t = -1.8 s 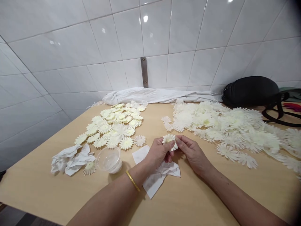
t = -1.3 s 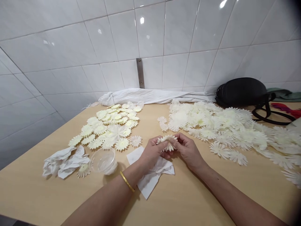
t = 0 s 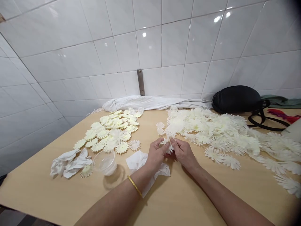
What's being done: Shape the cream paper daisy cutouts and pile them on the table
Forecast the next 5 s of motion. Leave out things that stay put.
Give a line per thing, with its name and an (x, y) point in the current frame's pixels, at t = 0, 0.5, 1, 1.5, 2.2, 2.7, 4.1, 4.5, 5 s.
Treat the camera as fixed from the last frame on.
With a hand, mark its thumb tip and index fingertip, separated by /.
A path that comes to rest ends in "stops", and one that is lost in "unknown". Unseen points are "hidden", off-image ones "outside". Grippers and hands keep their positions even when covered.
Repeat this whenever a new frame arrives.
stack of cream paper daisy cutouts: (168, 144) (163, 144) (161, 142) (160, 143) (165, 143) (166, 147) (171, 148) (168, 149) (166, 146)
left hand: (173, 141)/(169, 145) (171, 143)/(165, 142) (167, 139)/(163, 142) (168, 141)/(162, 141) (171, 144)/(168, 144) (174, 146)/(168, 151) (170, 144)/(168, 142) (171, 143)/(167, 143) (169, 142)/(165, 143)
right hand: (170, 138)/(176, 150) (170, 139)/(173, 145) (176, 135)/(177, 142) (178, 135)/(181, 139) (179, 135)/(179, 135) (167, 143)/(169, 146) (171, 139)/(176, 149) (171, 138)/(180, 149) (177, 134)/(181, 140)

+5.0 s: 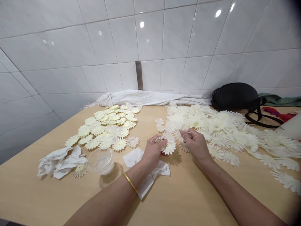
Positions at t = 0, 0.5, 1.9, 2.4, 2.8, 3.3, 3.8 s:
stack of cream paper daisy cutouts: (168, 144) (169, 144) (168, 145) (167, 141) (163, 137) (166, 142) (169, 142)
left hand: (171, 139)/(166, 140) (173, 141)/(166, 139) (171, 138)/(169, 141) (170, 139)/(167, 138) (166, 137)/(162, 137) (173, 141)/(168, 142) (173, 138)/(169, 148)
right hand: (179, 131)/(183, 137) (181, 132)/(181, 131) (168, 140)/(179, 149) (170, 138)/(173, 144) (183, 131)/(184, 132) (179, 131)/(175, 134) (170, 140)/(171, 142)

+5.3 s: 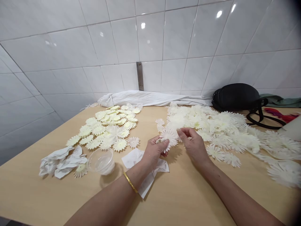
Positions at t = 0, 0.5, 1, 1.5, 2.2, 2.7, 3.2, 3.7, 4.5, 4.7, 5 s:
stack of cream paper daisy cutouts: (167, 139) (164, 143) (161, 140) (167, 144) (171, 141) (170, 140) (169, 142) (170, 144) (168, 144) (166, 144) (165, 142)
left hand: (171, 139)/(168, 142) (170, 137)/(165, 141) (165, 139)/(163, 137) (176, 143)/(173, 146) (174, 141)/(174, 148) (173, 141)/(171, 146) (174, 141)/(170, 145) (177, 143)/(170, 146) (174, 140)/(168, 146) (168, 133)/(166, 148) (168, 132)/(167, 146)
right hand: (178, 131)/(181, 133) (179, 133)/(180, 135) (182, 135)/(181, 131) (171, 139)/(169, 144) (175, 135)/(179, 145) (180, 134)/(179, 138) (179, 133)/(176, 138) (173, 137)/(174, 142) (172, 138)/(170, 137) (169, 142)/(170, 145) (177, 134)/(177, 135)

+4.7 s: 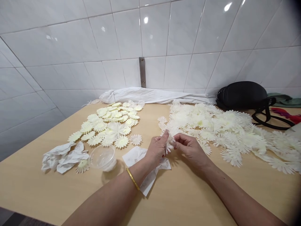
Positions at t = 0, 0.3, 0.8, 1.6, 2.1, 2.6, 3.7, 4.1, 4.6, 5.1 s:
flat white tissue: (147, 169) (147, 169) (147, 169) (147, 169) (147, 169) (147, 169) (164, 167) (153, 158) stops
left hand: (171, 131)/(169, 147) (171, 130)/(170, 144) (166, 129)/(170, 141) (164, 134)/(164, 133) (170, 140)/(173, 142) (180, 146)/(180, 142) (165, 135)/(167, 132) (158, 127)/(159, 129) (157, 130)/(157, 132) unknown
right hand: (172, 140)/(173, 143) (181, 132)/(180, 134) (184, 134)/(184, 132) (170, 139)/(169, 131) (170, 120)/(173, 118) (135, 140)/(141, 138) (159, 136)/(158, 136) (161, 130)/(161, 128) (78, 185)/(100, 173) (140, 135)/(138, 139)

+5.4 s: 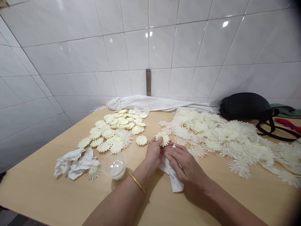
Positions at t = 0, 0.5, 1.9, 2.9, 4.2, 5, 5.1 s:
stack of cream paper daisy cutouts: (163, 138) (178, 134) (196, 144) (187, 147) (185, 156) (181, 157) (179, 156)
flat white tissue: (172, 171) (158, 157) stops
left hand: (163, 137)/(162, 139) (185, 130)/(177, 139) (182, 143)/(183, 145) (183, 145)/(177, 150) (189, 151)/(184, 146) (185, 146)/(181, 148) (184, 146)/(180, 148)
right hand: (169, 159)/(162, 157) (168, 153)/(163, 155) (199, 141)/(200, 141) (190, 147)/(192, 142) (190, 146)/(188, 149) (198, 140)/(206, 155) (198, 140)/(201, 147)

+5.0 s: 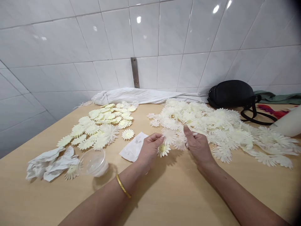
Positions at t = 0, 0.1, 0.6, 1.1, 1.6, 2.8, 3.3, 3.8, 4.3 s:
stack of cream paper daisy cutouts: (164, 148) (162, 147) (165, 144) (166, 140) (163, 134) (155, 135) (157, 136) (162, 141) (167, 141)
left hand: (168, 137)/(165, 139) (167, 136)/(164, 139) (168, 146)/(164, 136) (172, 140)/(170, 144) (162, 132)/(163, 139) (161, 140)/(157, 137) (164, 138)/(160, 137) (167, 135)/(165, 140) (167, 133)/(170, 154)
right hand: (181, 130)/(189, 144) (181, 130)/(185, 136) (186, 131)/(186, 128) (171, 139)/(168, 134) (164, 146)/(169, 147) (177, 133)/(187, 146) (172, 143)/(168, 143) (175, 138)/(170, 136) (172, 139)/(172, 146)

